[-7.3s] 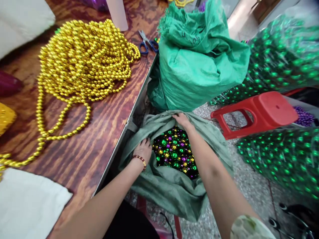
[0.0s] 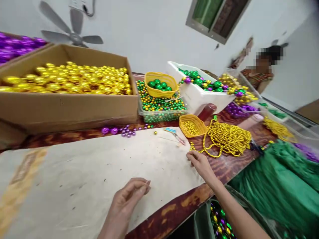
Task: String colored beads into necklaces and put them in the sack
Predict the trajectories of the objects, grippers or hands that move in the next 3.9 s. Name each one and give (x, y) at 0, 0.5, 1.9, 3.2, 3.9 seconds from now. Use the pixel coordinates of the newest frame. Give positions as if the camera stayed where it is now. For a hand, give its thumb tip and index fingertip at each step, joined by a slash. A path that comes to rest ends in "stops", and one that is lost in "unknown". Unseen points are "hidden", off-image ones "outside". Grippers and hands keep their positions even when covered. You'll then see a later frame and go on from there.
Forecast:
gold bead strand: (205, 150) (205, 150) (189, 162) (194, 158) (189, 162)
thin white thread: hidden hidden (68, 185) (94, 179) (84, 177)
left hand: (146, 186)/(147, 188) (167, 165)/(166, 165) (158, 168)/(159, 167) (166, 170)/(168, 168) (160, 168)/(163, 173)
right hand: (187, 153)/(186, 157) (190, 151)/(187, 152) (162, 186)/(161, 191) (174, 171)/(167, 162) (167, 167)/(160, 168)

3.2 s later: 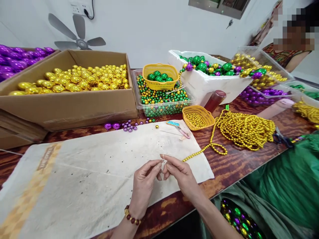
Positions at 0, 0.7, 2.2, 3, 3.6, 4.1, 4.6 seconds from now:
gold bead strand: (197, 153) (191, 157) (198, 157) (195, 159) (156, 187) outside outside
thin white thread: (85, 170) (79, 168) (70, 174) (104, 174) outside outside (57, 181)
left hand: (161, 165)/(164, 163) (155, 162)/(158, 167) (146, 152)/(147, 156) (162, 166)/(156, 174) (72, 197)/(69, 207) outside outside
right hand: (169, 166)/(162, 156) (164, 161)/(157, 163) (159, 173)/(157, 177) (168, 175)/(167, 163) (209, 191)/(203, 184) outside outside

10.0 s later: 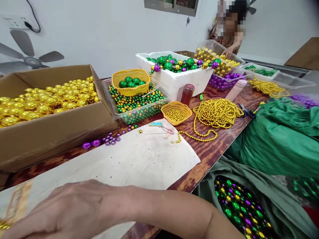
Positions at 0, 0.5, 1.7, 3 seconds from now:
gold bead strand: hidden hidden (44, 218) (8, 229)
small pink thread snips: (167, 129) (166, 129) (173, 136) (153, 148)

